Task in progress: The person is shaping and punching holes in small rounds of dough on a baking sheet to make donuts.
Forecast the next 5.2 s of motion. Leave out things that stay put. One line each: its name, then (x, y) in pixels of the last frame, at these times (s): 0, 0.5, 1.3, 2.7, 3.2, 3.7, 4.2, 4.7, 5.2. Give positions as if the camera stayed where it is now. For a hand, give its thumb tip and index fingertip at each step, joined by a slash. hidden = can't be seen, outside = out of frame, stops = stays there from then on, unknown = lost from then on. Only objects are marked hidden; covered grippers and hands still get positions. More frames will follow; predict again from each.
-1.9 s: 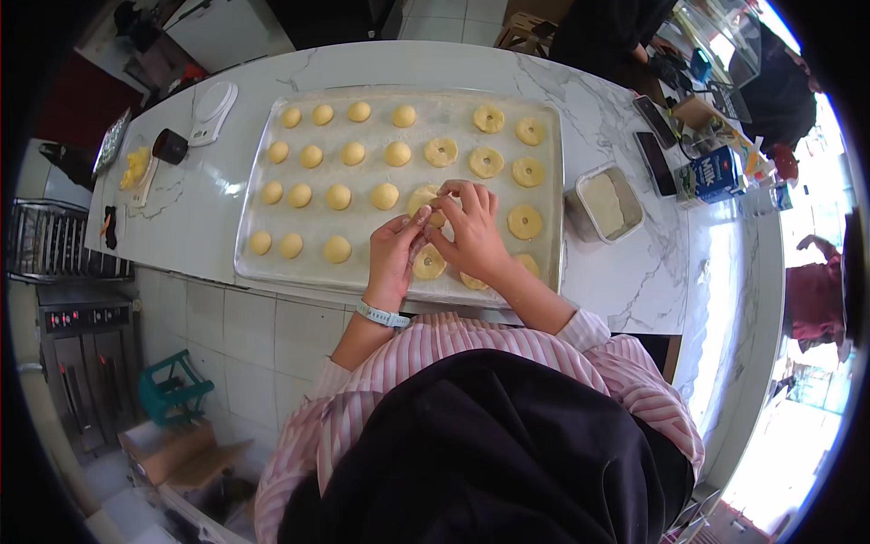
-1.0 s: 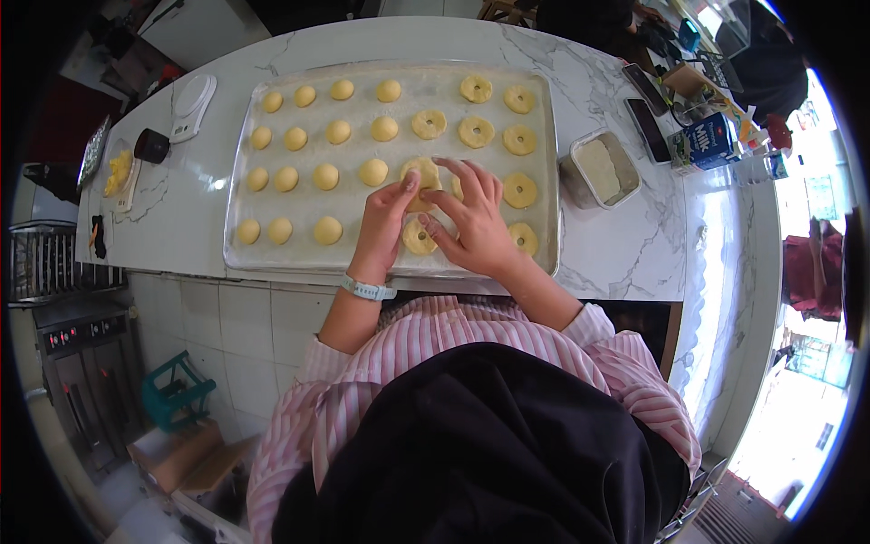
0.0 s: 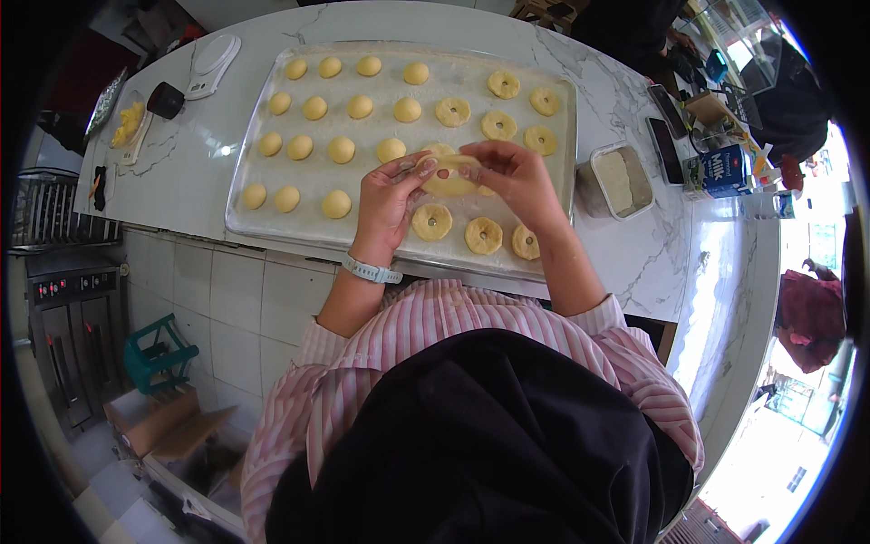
yellow dough round: (446, 174) (452, 187) (460, 187) (454, 193) (448, 193) (464, 191) (459, 186) stops
left hand: (433, 167)/(435, 154) (437, 174)/(440, 167) (442, 174)/(447, 168) (440, 178)/(445, 174) (438, 177)/(443, 172) (451, 176)/(455, 171) (444, 171)/(450, 169) stops
right hand: (464, 171)/(457, 152) (455, 187)/(450, 171) (466, 177)/(458, 162) (466, 184)/(458, 167) (466, 185)/(456, 166) (471, 184)/(463, 163) (473, 178)/(465, 162) (469, 180)/(460, 163) (466, 172)/(461, 147)

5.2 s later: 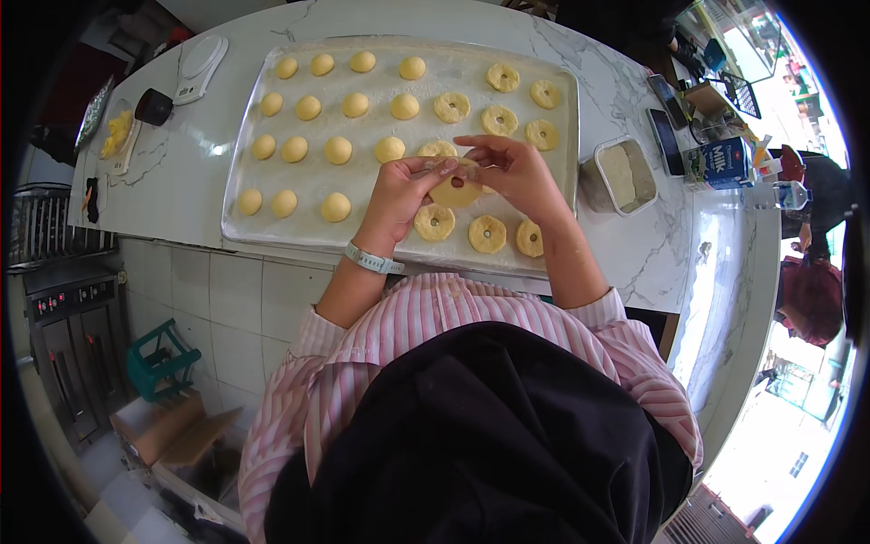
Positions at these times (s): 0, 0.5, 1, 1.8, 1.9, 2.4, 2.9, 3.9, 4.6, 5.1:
yellow dough round: (457, 184) (459, 159) (450, 164) (454, 167) (454, 161) (453, 170) (458, 176) (460, 181) (452, 172) (452, 158)
left hand: (448, 164)/(453, 165) (412, 141)/(423, 125) (429, 151)/(428, 123) (437, 160)/(443, 156) (434, 157)/(442, 152) (437, 156)/(442, 152) (443, 159)/(447, 158) (445, 161)/(449, 156) (442, 157)/(447, 155) (427, 149)/(426, 142)
right hand: (469, 171)/(462, 145) (461, 159)/(447, 155) (447, 165)/(435, 161) (456, 169)/(458, 155) (462, 161)/(460, 145) (459, 163)/(452, 144) (461, 167)/(452, 146) (468, 169)/(458, 150) (470, 163)/(461, 148) (454, 150)/(443, 143)

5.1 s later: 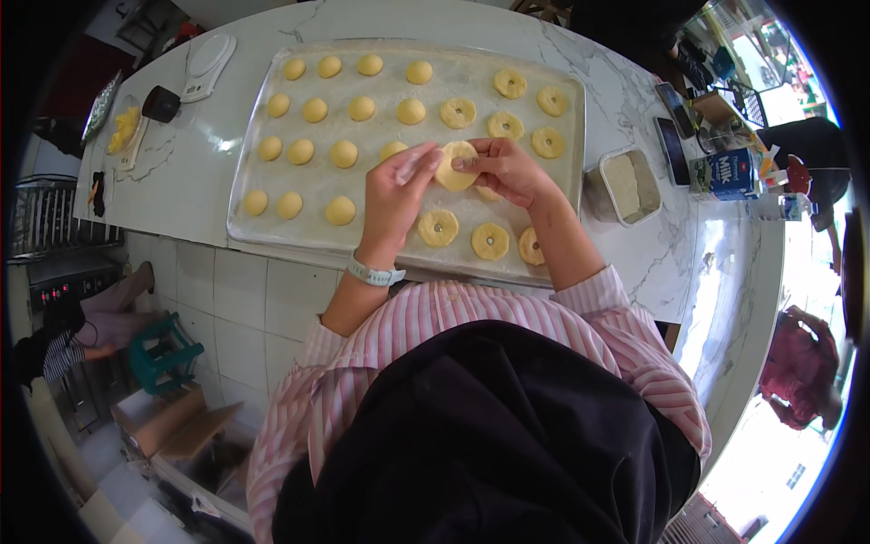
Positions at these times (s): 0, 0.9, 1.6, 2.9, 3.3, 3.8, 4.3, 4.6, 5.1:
yellow dough round: (457, 165) (463, 76) stops
yellow dough round: hidden (387, 212) (387, 212) (387, 212) (389, 215) (394, 214) (378, 204) (381, 184) (390, 199)
left hand: (432, 156)/(431, 149) (339, 205)/(333, 195) (341, 194)/(407, 194) (270, 259)/(288, 236) (268, 251)/(282, 231) (350, 236)/(378, 237) (381, 203)/(395, 204) (394, 188)/(405, 184) (385, 193)/(375, 175)
right hand: (459, 157)/(449, 148) (635, 165)/(633, 163) (423, 245)/(410, 201) (427, 211)/(406, 202) (419, 220)/(406, 214) (423, 229)/(414, 210) (400, 216)/(394, 193) (411, 216)/(400, 188) (411, 192)/(396, 169)

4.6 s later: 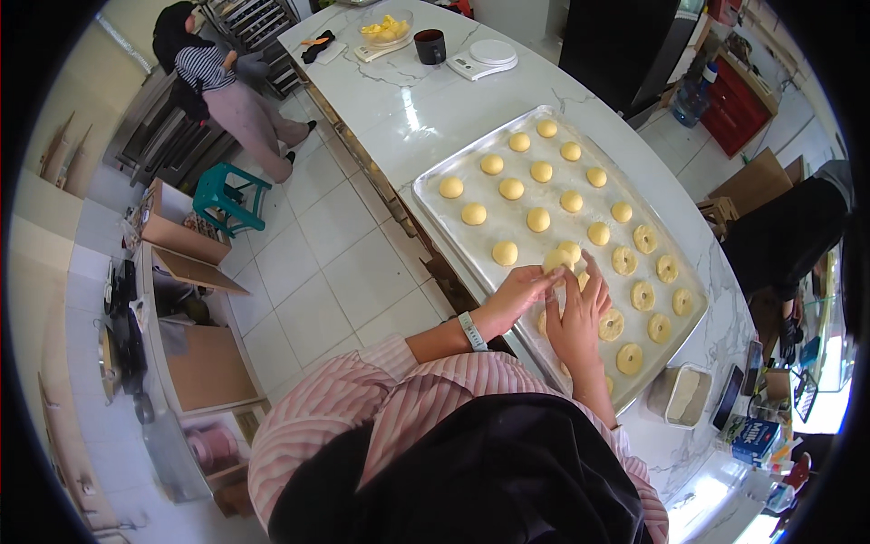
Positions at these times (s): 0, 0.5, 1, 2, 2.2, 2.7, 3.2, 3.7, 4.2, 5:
yellow dough round: (559, 262) (556, 276) (553, 279) (563, 299) (568, 299) (553, 303) (547, 304) (544, 306) (556, 303) (561, 318)
left hand: (560, 273)/(564, 276) (553, 270)/(553, 253) (548, 271)/(553, 263) (559, 283)/(564, 280) (557, 285)/(563, 284) (546, 285)/(550, 285) (543, 284)/(547, 286) (543, 292)/(546, 291) (553, 287)/(554, 288) (554, 302)/(556, 298)
right hand: (553, 300)/(563, 276) (566, 284)/(570, 262) (559, 283)/(564, 264) (571, 300)/(573, 279) (575, 299)/(576, 281) (560, 304)/(560, 286) (558, 297)/(558, 279) (547, 307)/(539, 282) (565, 302)/(563, 285) (561, 313)/(564, 286)

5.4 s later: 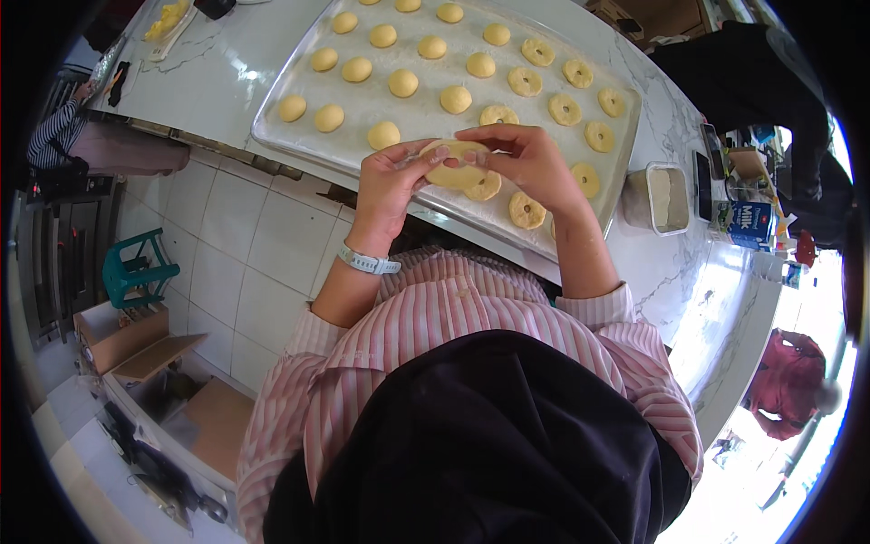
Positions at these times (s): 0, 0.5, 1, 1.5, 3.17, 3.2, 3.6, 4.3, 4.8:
yellow dough round: (455, 163) (443, 174) (466, 169) (463, 171) (431, 155) stops
left hand: (445, 156)/(448, 149) (432, 152)/(436, 148) (448, 152)/(452, 152) (455, 155)/(458, 156) (484, 291)/(483, 284) (509, 320)/(507, 312) (640, 420)/(642, 407) (374, 234)/(368, 230) (374, 111)/(442, 115)
right hand: (473, 159)/(460, 138) (455, 160)/(442, 143) (478, 156)/(468, 139) (487, 160)/(479, 147) (578, 127)/(579, 114) (598, 129)/(599, 116) (675, 190)/(675, 178) (655, 201)/(647, 189) (454, 148)/(456, 104)

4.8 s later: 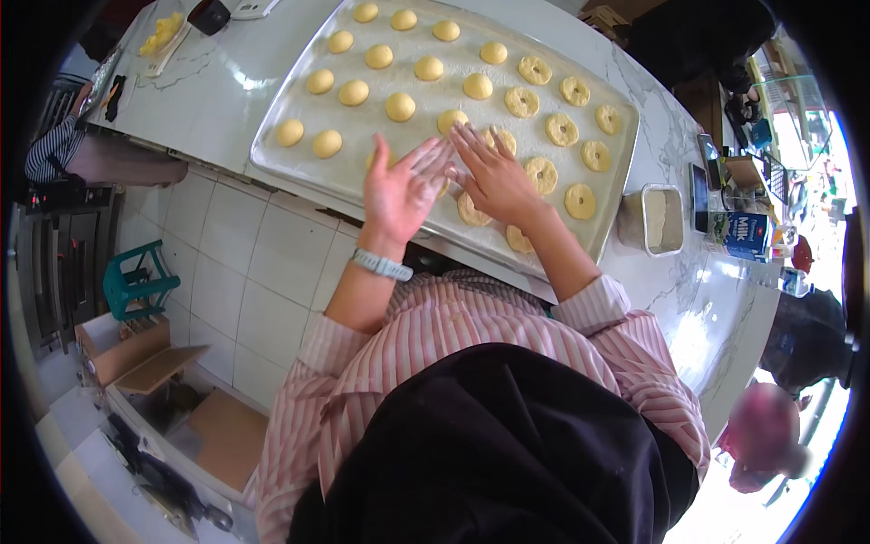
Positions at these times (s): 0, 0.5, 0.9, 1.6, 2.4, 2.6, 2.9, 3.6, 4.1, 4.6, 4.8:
yellow dough round: (451, 122) (457, 123) (452, 125) (453, 125) (445, 143) (452, 145) (480, 157) (534, 194) (516, 207) (551, 218) (552, 207)
left hand: (372, 137)/(439, 139) (323, 162)/(362, 150) (321, 167)/(353, 152) (320, 171)/(347, 154) (426, 148)/(440, 151) (446, 147)/(453, 149) (477, 146)/(484, 153) (524, 198)/(514, 173) (511, 200)/(505, 182) (533, 196)/(530, 184) (534, 193)/(529, 181)
right hand: (452, 174)/(453, 129) (437, 166)/(437, 119) (438, 158)/(440, 112) (478, 131)/(463, 127) (454, 157)/(460, 137) (459, 171)/(465, 148) (484, 194)/(486, 161) (544, 200)/(540, 175) (539, 208)/(529, 182) (563, 207)/(553, 184) (566, 202)/(556, 180)

